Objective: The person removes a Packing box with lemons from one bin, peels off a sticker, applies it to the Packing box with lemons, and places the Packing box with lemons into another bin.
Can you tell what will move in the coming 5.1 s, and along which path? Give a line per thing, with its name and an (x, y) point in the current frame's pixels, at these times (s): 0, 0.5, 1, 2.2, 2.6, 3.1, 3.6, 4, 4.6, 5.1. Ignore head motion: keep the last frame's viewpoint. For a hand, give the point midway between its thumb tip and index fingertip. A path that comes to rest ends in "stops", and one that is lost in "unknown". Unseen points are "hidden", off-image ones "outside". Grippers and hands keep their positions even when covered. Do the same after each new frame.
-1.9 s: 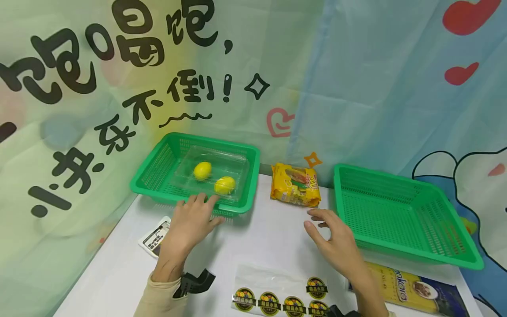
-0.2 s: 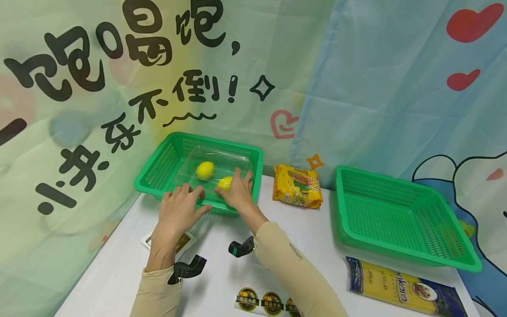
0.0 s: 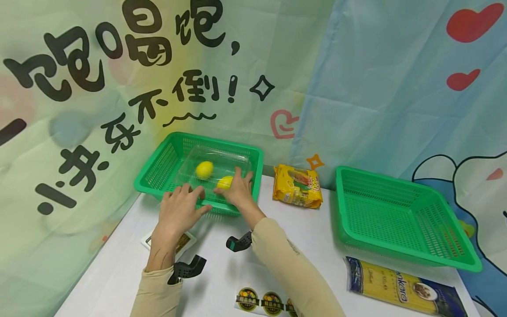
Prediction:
clear plastic box with two lemons: (215, 173) (213, 172) (210, 168) (216, 159) (226, 158) (248, 168) (279, 178) (292, 186) (298, 195) (300, 201)
right hand: (234, 176) (232, 175) (232, 173) (241, 173) (254, 174) (281, 188) (313, 204) (325, 213) (332, 222) (335, 227)

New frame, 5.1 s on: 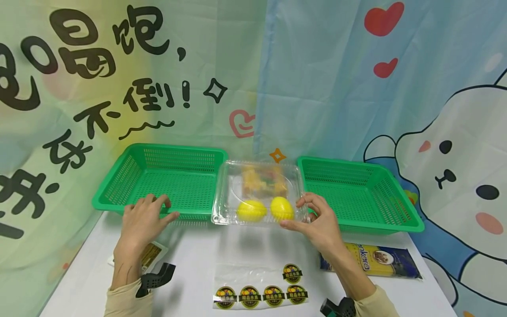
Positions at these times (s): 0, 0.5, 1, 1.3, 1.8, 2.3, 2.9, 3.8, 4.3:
clear plastic box with two lemons: (259, 194) (262, 199) (262, 205) (262, 208) (263, 212) (263, 215) (262, 219) (262, 225) (263, 228)
right hand: (294, 213) (296, 218) (296, 224) (296, 227) (295, 230) (295, 232) (295, 235) (294, 239) (295, 241)

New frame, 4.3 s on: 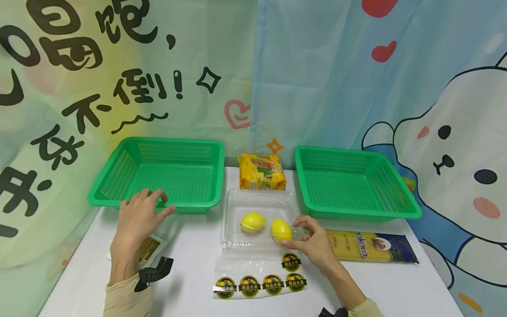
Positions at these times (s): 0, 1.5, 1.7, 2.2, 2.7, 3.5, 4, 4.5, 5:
round black and gold sticker: (291, 262) (291, 262) (292, 275) (293, 278) (292, 278) (294, 271) (289, 265) (277, 247) (267, 221)
clear sheet of round stickers: (259, 276) (260, 283) (260, 287) (259, 288) stops
left hand: (180, 204) (282, 265) (281, 266) (279, 272) (279, 269) (278, 270) (286, 264) (274, 241) (264, 219)
right hand: (293, 232) (292, 258) (293, 260) (294, 263) (292, 268) (297, 262) (292, 255) (288, 239) (278, 215)

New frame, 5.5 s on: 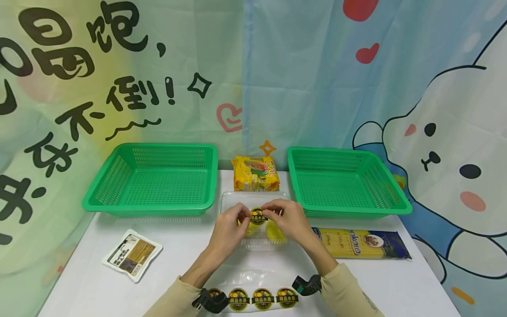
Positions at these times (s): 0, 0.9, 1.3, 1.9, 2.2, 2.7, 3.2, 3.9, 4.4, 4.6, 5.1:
left hand: (256, 215) (257, 214) (257, 214) (260, 216) (263, 224) (263, 225) (257, 226) (250, 225) (249, 229) stops
right hand: (268, 209) (268, 208) (267, 208) (269, 210) (268, 217) (269, 219) (269, 219) (339, 206) (344, 208) stops

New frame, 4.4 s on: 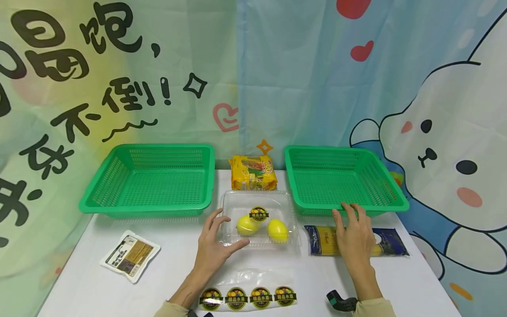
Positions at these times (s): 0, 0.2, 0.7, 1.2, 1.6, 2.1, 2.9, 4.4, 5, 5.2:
clear plastic box with two lemons: (257, 220) (257, 220) (256, 217) (255, 210) (259, 198) (276, 183) (300, 174) (318, 170) (327, 168) (330, 169)
round black and gold sticker: (259, 214) (257, 214) (256, 211) (256, 204) (259, 192) (277, 177) (299, 167) (317, 161) (326, 159) (329, 159)
left hand: (246, 229) (245, 230) (243, 228) (242, 222) (245, 210) (262, 195) (285, 182) (304, 175) (312, 173) (316, 173)

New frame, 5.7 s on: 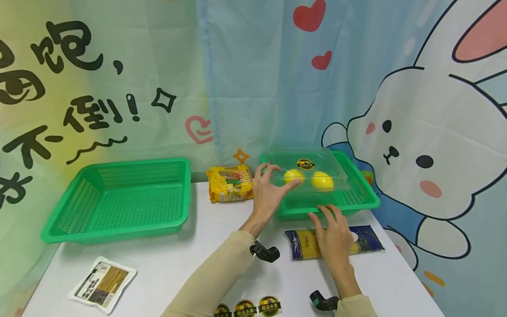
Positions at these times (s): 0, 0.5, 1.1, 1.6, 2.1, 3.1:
clear plastic box with two lemons: (307, 173) (309, 173) (308, 174) (306, 177) (306, 180) (311, 182)
round black and gold sticker: (306, 164) (310, 164) (309, 167) (309, 172) (308, 177) (311, 179)
left hand: (296, 176) (301, 175) (301, 177) (303, 180) (304, 184) (305, 185)

